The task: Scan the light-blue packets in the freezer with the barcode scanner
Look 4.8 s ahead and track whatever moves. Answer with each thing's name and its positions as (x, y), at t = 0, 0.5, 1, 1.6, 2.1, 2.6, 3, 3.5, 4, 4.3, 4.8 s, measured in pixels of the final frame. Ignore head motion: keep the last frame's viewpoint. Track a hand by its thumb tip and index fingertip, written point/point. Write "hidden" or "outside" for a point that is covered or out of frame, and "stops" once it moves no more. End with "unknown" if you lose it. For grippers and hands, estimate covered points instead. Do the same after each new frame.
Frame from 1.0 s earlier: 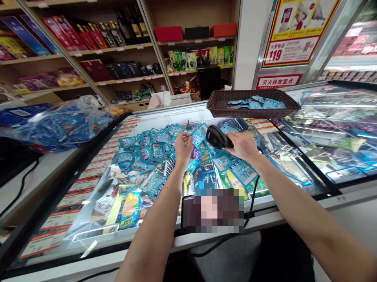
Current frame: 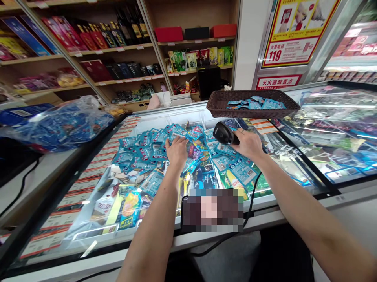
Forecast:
black handheld barcode scanner: (224, 134) (226, 132) (225, 132) (224, 133) (219, 138) (216, 139) (214, 140) (215, 140) (215, 141) (214, 142) (226, 131)
light-blue packet: hidden hidden (198, 135) (203, 134) (198, 136) (199, 139) (197, 138) (198, 137) (196, 136) (197, 136) (179, 134)
left hand: (186, 145)/(192, 142) (188, 143)/(192, 141) (203, 140)/(205, 137) (209, 136)/(204, 138) (192, 140)/(189, 137) (194, 140)/(193, 136) (193, 140)/(192, 136) (193, 139)/(192, 136) (191, 139)/(190, 136) (191, 139)/(190, 136) (186, 140)/(179, 132)
right hand: (231, 142)/(234, 136) (232, 141)/(236, 135) (232, 141)/(236, 136) (231, 142)/(233, 135) (228, 145)/(228, 138) (224, 146)/(225, 139) (223, 146)/(223, 140) (224, 146)/(224, 140) (224, 147)/(225, 141) (223, 148)/(224, 142) (232, 140)/(236, 134)

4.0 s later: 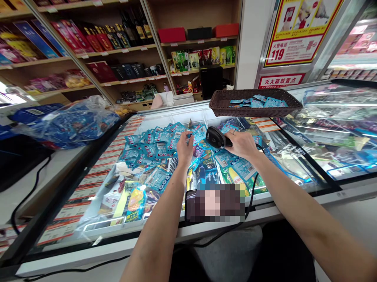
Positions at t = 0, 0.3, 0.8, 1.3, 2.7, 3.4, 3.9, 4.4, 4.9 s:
black handheld barcode scanner: (217, 138) (217, 139) (228, 129) (228, 129) (224, 132) (220, 135) stops
light-blue packet: (199, 133) (200, 133) (182, 132) (180, 134) (180, 134) hidden hidden hidden hidden
left hand: (194, 136)/(193, 133) (194, 136)/(193, 133) (189, 137)/(182, 129) (208, 142)/(206, 140) (199, 138)/(195, 133) (199, 138)/(197, 131) stops
right hand: (226, 144)/(226, 138) (225, 145)/(226, 139) (234, 137)/(238, 131) (234, 138)/(238, 132) (231, 141)/(234, 135) (229, 142)/(230, 136) stops

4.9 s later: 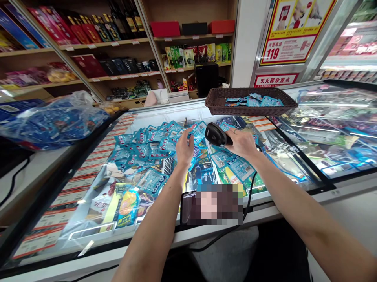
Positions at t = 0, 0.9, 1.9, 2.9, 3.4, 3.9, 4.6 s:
black handheld barcode scanner: (217, 136) (215, 136) (214, 136) (220, 129) (228, 125) stops
light-blue packet: (199, 132) (197, 131) (194, 128) (187, 134) stops
left hand: (195, 136)/(194, 129) (192, 136)/(190, 130) (190, 135)/(186, 131) (185, 136)/(179, 129) (194, 140)/(197, 134) (219, 157)/(211, 151) (217, 156)/(212, 147)
right hand: (226, 141)/(226, 135) (225, 142)/(225, 137) (223, 143)/(223, 135) (227, 138)/(231, 132) (233, 135)/(238, 129) stops

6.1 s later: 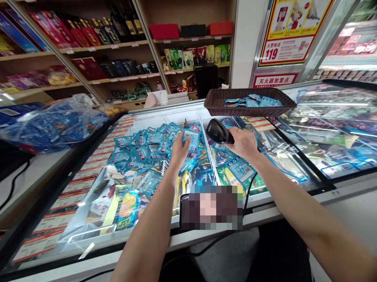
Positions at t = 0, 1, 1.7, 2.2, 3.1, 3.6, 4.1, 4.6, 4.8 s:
black handheld barcode scanner: (218, 132) (218, 132) (218, 132) (214, 139) (214, 139) (227, 128) (229, 127) (223, 133) (223, 131)
light-blue packet: (191, 139) (197, 160) (198, 139) (197, 136) (197, 136) (194, 136) (193, 140) hidden hidden
left hand: (190, 139)/(189, 132) (203, 152)/(192, 152) (199, 142)/(196, 127) (196, 139)/(196, 129) (196, 139)/(196, 128) (202, 143)/(203, 136) (218, 156)/(223, 150) (219, 155)/(213, 144) (219, 156)/(213, 143)
right hand: (226, 140)/(228, 133) (227, 140)/(228, 134) (227, 141)/(228, 134) (223, 145)/(222, 138) (224, 145)/(224, 139) (232, 138)/(236, 132) (234, 136)/(239, 131) (230, 140)/(232, 135) (230, 139)/(233, 133)

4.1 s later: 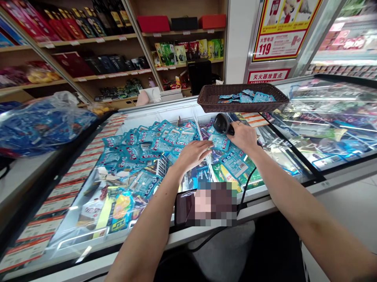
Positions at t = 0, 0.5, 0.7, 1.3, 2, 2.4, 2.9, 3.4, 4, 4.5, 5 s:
black handheld barcode scanner: (223, 124) (216, 130) (216, 127) (219, 125) (209, 133) (209, 134) (209, 134) (221, 124) (227, 120) (229, 121) (222, 124)
light-blue packet: (219, 142) (219, 142) (212, 142) (199, 137) (190, 130) (190, 130) (190, 130) (179, 133) (172, 133) stops
left hand: (211, 153)/(216, 147) (212, 152)/(207, 142) (212, 153)/(207, 141) (191, 137)/(195, 136) (186, 136)/(185, 129) (186, 136)/(184, 129) (185, 136)/(184, 129) (173, 136)/(172, 133) (191, 142)/(193, 139) (208, 150)/(211, 147) (206, 148)/(202, 133)
right hand: (228, 133)/(232, 127) (223, 137)/(225, 132) (223, 136)/(226, 130) (225, 135)/(229, 128) (219, 139)/(219, 133) (218, 140)/(219, 134) (219, 140)/(220, 134) (227, 132)/(231, 126) (232, 129)/(237, 123) (233, 129)/(238, 124) (229, 133)/(232, 128)

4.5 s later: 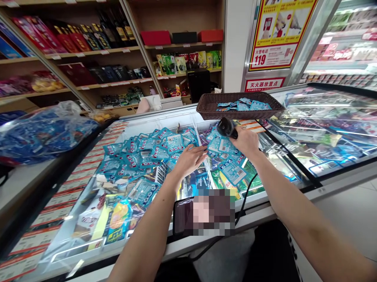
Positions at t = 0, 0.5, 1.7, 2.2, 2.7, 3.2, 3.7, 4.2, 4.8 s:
black handheld barcode scanner: (227, 128) (221, 131) (212, 139) (211, 140) (216, 134) (223, 128) (222, 130) stops
light-blue packet: hidden (201, 148) (194, 139) (194, 138) (186, 135) (171, 138) (170, 142) stops
light-blue packet: hidden hidden (214, 156) (214, 156) (214, 156) (214, 156) (214, 156) (209, 153) (191, 150)
left hand: (207, 157)/(210, 155) (205, 155)/(201, 141) (190, 146)/(187, 140) (190, 146)/(187, 140) (183, 142)/(177, 135) (184, 146)/(184, 139) (206, 159)/(208, 155) (208, 158)/(208, 144) (196, 145)/(191, 141)
right hand: (231, 136)/(236, 132) (227, 140)/(230, 135) (221, 146)/(221, 139) (220, 146)/(221, 140) (224, 142)/(226, 136) (229, 138)/(233, 131) (228, 139)/(232, 133) stops

